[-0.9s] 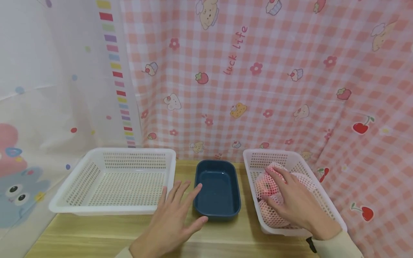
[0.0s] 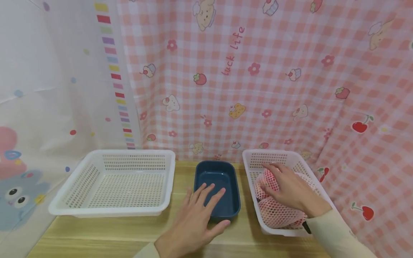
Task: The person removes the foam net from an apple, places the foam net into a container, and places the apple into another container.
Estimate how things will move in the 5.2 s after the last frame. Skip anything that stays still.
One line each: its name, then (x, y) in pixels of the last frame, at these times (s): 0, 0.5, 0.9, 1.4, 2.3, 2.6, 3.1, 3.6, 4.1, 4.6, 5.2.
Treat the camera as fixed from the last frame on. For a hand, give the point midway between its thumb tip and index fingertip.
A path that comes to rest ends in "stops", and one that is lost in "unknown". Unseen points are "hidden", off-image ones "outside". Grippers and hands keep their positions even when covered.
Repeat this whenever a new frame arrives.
red apple: (270, 173) (270, 173) (270, 173) (270, 173) (273, 171) (273, 170) (270, 169) (268, 169) (266, 168) (266, 167) (265, 162)
white foam net: (269, 173) (269, 173) (269, 173) (269, 173) (272, 170) (272, 169) (268, 167) (266, 168) (265, 167) (265, 166) (264, 161)
left hand: (225, 201) (234, 204) (242, 206) (254, 210) (259, 208) stops
right hand: (257, 172) (257, 171) (259, 169) (262, 169) (268, 167) (267, 169) (266, 165) (266, 165) (263, 169) (263, 166) (262, 158)

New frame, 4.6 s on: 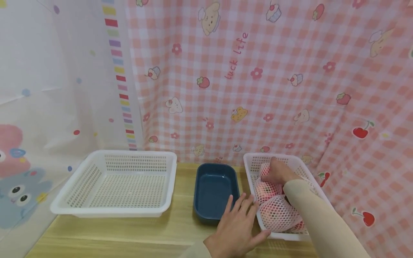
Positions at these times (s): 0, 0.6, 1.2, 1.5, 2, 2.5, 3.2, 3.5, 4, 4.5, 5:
red apple: (267, 171) (266, 166) (264, 160) (261, 160) (257, 163) (254, 166) (248, 176) (245, 179) (240, 188) (231, 204) (224, 224)
white foam net: (266, 169) (265, 164) (262, 159) (259, 159) (255, 161) (252, 164) (246, 174) (243, 177) (238, 187) (229, 203) (222, 224)
left hand: (260, 211) (260, 211) (260, 211) (261, 211) (260, 211) (260, 211) (247, 213) (238, 212) (224, 211) (212, 212) (205, 213)
right hand: (263, 170) (263, 162) (259, 158) (256, 158) (250, 160) (248, 162) (242, 170) (239, 173) (235, 183) (226, 198) (218, 219)

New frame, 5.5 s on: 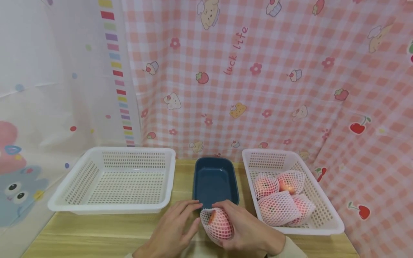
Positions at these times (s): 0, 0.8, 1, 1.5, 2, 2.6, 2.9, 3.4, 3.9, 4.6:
red apple: (219, 224) (215, 231) (215, 230) (214, 228) (215, 226) (216, 223) (216, 221) (214, 218) (212, 217) (208, 213)
white foam net: (217, 225) (213, 231) (213, 230) (213, 228) (214, 226) (217, 223) (217, 221) (219, 218) (218, 217) (216, 214)
left hand: (200, 208) (199, 213) (199, 214) (201, 215) (203, 216) (210, 216) (213, 218) (214, 214) (212, 212) (207, 210)
right hand: (214, 218) (210, 225) (209, 225) (210, 224) (211, 222) (212, 218) (213, 214) (213, 212) (214, 216) (219, 213)

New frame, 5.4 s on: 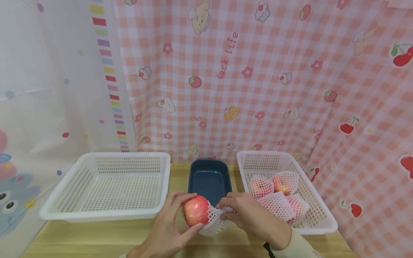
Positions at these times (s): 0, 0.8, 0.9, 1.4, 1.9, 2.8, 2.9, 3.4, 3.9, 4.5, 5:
white foam net: (214, 220) (210, 230) (210, 230) (214, 227) (220, 208) (215, 179) (215, 177) (212, 172) (206, 170) (205, 178) (205, 180)
right hand: (217, 210) (216, 218) (215, 216) (213, 214) (216, 193) (218, 168) (219, 167) (217, 164) (212, 164) (208, 180) (208, 179)

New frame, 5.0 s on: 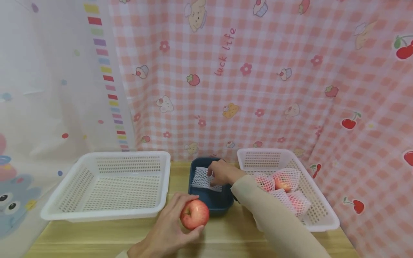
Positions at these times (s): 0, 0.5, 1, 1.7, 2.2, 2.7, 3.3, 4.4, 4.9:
red apple: (194, 214) (186, 211) (168, 193) (150, 168) (151, 162) (153, 162) (153, 172) (151, 175) (151, 175)
left hand: (200, 208) (194, 203) (177, 187) (157, 164) (157, 160) (157, 162) (159, 171) (164, 162) (185, 171)
right hand: (208, 178) (209, 179) (206, 181) (211, 181) (226, 180) (238, 179) (251, 179) (261, 170) (267, 171)

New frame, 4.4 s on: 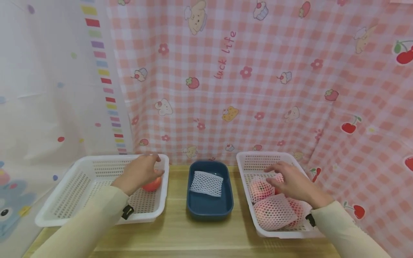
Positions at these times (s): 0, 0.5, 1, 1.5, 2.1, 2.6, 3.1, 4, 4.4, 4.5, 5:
apple in foam net: (281, 183) (281, 183) (281, 183) (281, 183) (281, 183) (281, 183) (275, 186) (274, 180) (274, 172) (274, 170) (268, 167)
left hand: (163, 166) (184, 176) (203, 189) (218, 201) (235, 209) (248, 210) (253, 216) stops
right hand: (261, 175) (267, 175) (273, 177) (277, 180) (274, 185) (273, 183) (272, 185) (271, 177) (272, 171) (272, 170) (267, 164)

